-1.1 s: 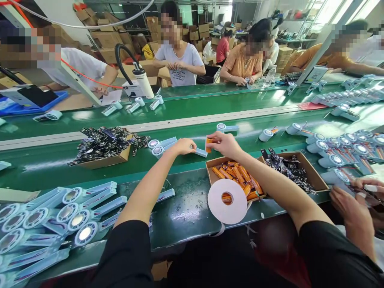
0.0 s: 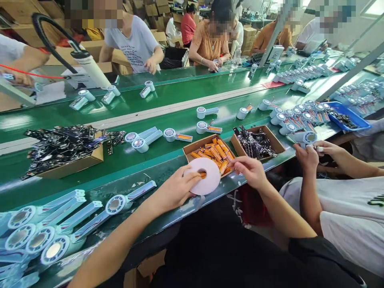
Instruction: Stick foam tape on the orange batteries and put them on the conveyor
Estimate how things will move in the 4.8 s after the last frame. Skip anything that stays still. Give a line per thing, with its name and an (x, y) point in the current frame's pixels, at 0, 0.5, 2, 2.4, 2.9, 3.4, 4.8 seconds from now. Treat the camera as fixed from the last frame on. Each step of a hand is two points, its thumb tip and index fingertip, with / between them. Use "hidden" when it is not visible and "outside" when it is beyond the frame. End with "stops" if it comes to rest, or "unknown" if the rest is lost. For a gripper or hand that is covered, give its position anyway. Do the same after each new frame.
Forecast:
white foam tape roll: (202, 175) (160, 179) (188, 187) (193, 189) (196, 184) (203, 170) (203, 173)
orange battery: hidden hidden (224, 177) (219, 177) (232, 169) (284, 136) (169, 137)
left hand: (194, 194)/(204, 180) (166, 195)/(164, 185) (178, 203)/(193, 192) (184, 202)/(196, 192) (199, 199)/(201, 187) (206, 201)/(209, 179) (160, 150)/(160, 152)
right hand: (235, 166)/(229, 163) (197, 200)/(198, 194) (216, 179)/(210, 166) (213, 182)/(205, 165) (225, 169)/(229, 156) (270, 141)/(274, 132) (170, 138)/(170, 131)

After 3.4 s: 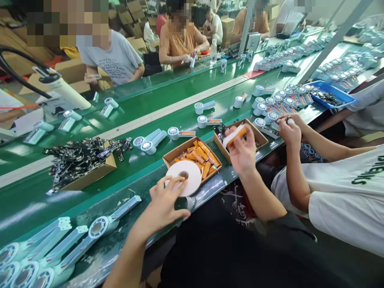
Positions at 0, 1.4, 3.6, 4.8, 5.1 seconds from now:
white foam tape roll: (183, 178) (180, 181) (152, 195) (171, 201) (166, 200)
orange battery: (236, 136) (149, 149) (174, 137) stops
light blue fan housing: hidden (147, 161) (166, 142) stops
left hand: (188, 210)/(190, 186) (141, 164)/(142, 165) (162, 214)/(153, 203) (162, 222)/(172, 206) (157, 220)/(169, 204)
right hand: (238, 139)/(244, 128) (140, 152)/(140, 145) (197, 170)/(196, 166) (181, 185)/(174, 185) (183, 195)/(176, 179)

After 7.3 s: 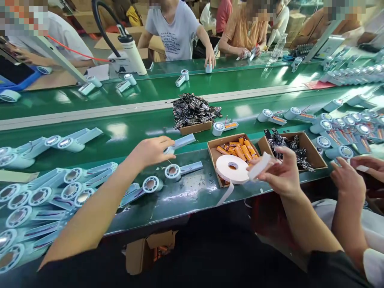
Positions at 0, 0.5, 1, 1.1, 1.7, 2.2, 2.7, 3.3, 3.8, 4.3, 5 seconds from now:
white foam tape roll: (233, 168) (233, 168) (233, 168) (233, 168) (235, 164) (184, 170) (201, 175) (199, 176) (202, 175) (208, 169) (232, 169)
orange battery: (262, 167) (178, 131) (184, 140) (189, 140) (264, 138) stops
orange battery: hidden hidden hidden hidden hidden hidden hidden (231, 154) (240, 174) (246, 175) (305, 169)
light blue fan housing: (181, 170) (181, 170) (181, 170) (181, 170) (181, 170) (181, 170) (181, 170) (181, 170) (181, 170) (181, 170) (191, 170)
light blue fan housing: (177, 144) (175, 139) (176, 139) (179, 137) (198, 142) stops
left hand: (173, 156)/(175, 146) (181, 141)/(179, 143) (182, 131)/(183, 133) (182, 130)/(183, 133) (226, 183)/(235, 169) (192, 186)/(193, 174) (196, 194)/(205, 184) (196, 196)/(203, 184) (200, 192)/(208, 182) (205, 188)/(219, 177) (201, 181)/(201, 171)
right hand: (257, 177)/(269, 155) (184, 135)/(179, 129) (186, 144)/(183, 139) (187, 145)/(184, 140) (272, 164)/(263, 165) (219, 188)/(217, 185) (239, 160)/(232, 150) (233, 157)/(227, 151) (235, 183)/(230, 167) (238, 176)/(233, 161) (295, 165)/(310, 153)

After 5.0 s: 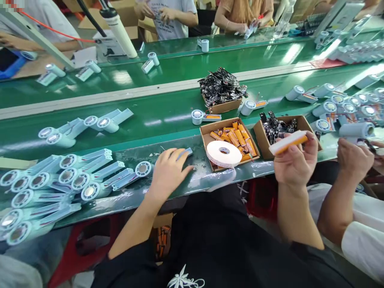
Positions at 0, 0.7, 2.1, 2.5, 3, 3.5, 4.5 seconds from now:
white foam tape roll: (224, 153) (224, 153) (166, 143) (183, 152) (191, 157) (191, 158) (180, 171)
orange battery: (290, 144) (184, 111) (213, 111) stops
orange battery: hidden hidden hidden (229, 133) (238, 142) (237, 157) (304, 115)
light blue fan housing: (183, 154) (176, 119) (203, 108) stops
left hand: (192, 164)/(192, 155) (179, 116)/(178, 117) (178, 163)/(170, 142) (184, 171)/(188, 154) (186, 172)/(196, 158) (186, 173)/(198, 160) (184, 193)/(188, 173)
right hand: (284, 145)/(302, 131) (185, 115)/(182, 110) (207, 187)/(206, 184) (221, 135)/(217, 131) (226, 149)/(221, 139) (228, 146)/(220, 151) (289, 120)/(294, 107)

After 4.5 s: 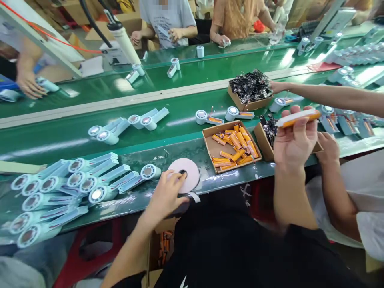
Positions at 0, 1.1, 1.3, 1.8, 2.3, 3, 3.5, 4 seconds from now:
white foam tape roll: (183, 174) (181, 174) (181, 174) (181, 174) (176, 176) (188, 158) (192, 170) (192, 165)
orange battery: (298, 119) (179, 113) (180, 116) (180, 119) (194, 120) stops
light blue fan housing: (153, 120) (176, 120) (176, 121) (172, 119) (184, 118) stops
left hand: (187, 196)/(190, 177) (178, 126)/(178, 125) (180, 127)/(179, 125) (180, 114)/(181, 112) (174, 192)/(178, 179) (185, 176)/(186, 165) (185, 183)/(195, 175) (186, 180)/(198, 170)
right hand: (286, 124)/(290, 111) (181, 119)/(179, 114) (186, 123)/(183, 118) (186, 128)/(183, 124) (242, 168)/(235, 164) (212, 139)/(211, 138) (210, 165)/(208, 145) (211, 166)/(209, 148)

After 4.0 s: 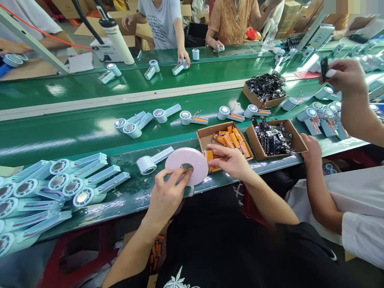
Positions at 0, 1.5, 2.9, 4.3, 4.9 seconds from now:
white foam tape roll: (187, 166) (173, 178) (170, 161) (186, 165) (171, 177)
orange battery: (209, 157) (179, 120) (206, 113) stops
orange battery: hidden hidden hidden (215, 158) (258, 145)
light blue fan housing: (165, 114) (174, 120) (197, 111) stops
left hand: (180, 180)/(192, 170) (174, 116)/(175, 117) (173, 180)/(173, 165) (187, 183)/(196, 170) (176, 160)/(176, 152)
right hand: (205, 166)/(203, 149) (179, 123)/(177, 120) (212, 156)/(211, 153) (209, 170)/(208, 161) (258, 141)/(266, 128)

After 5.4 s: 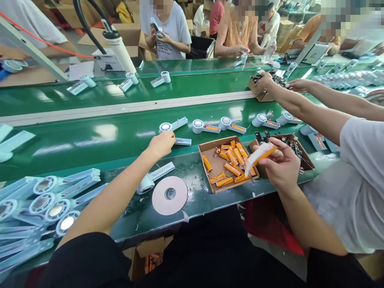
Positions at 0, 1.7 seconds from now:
orange battery: (263, 155) (191, 138)
left hand: (172, 146)/(175, 146) (187, 133)/(188, 133)
right hand: (254, 161)/(266, 141) (191, 145)/(191, 141)

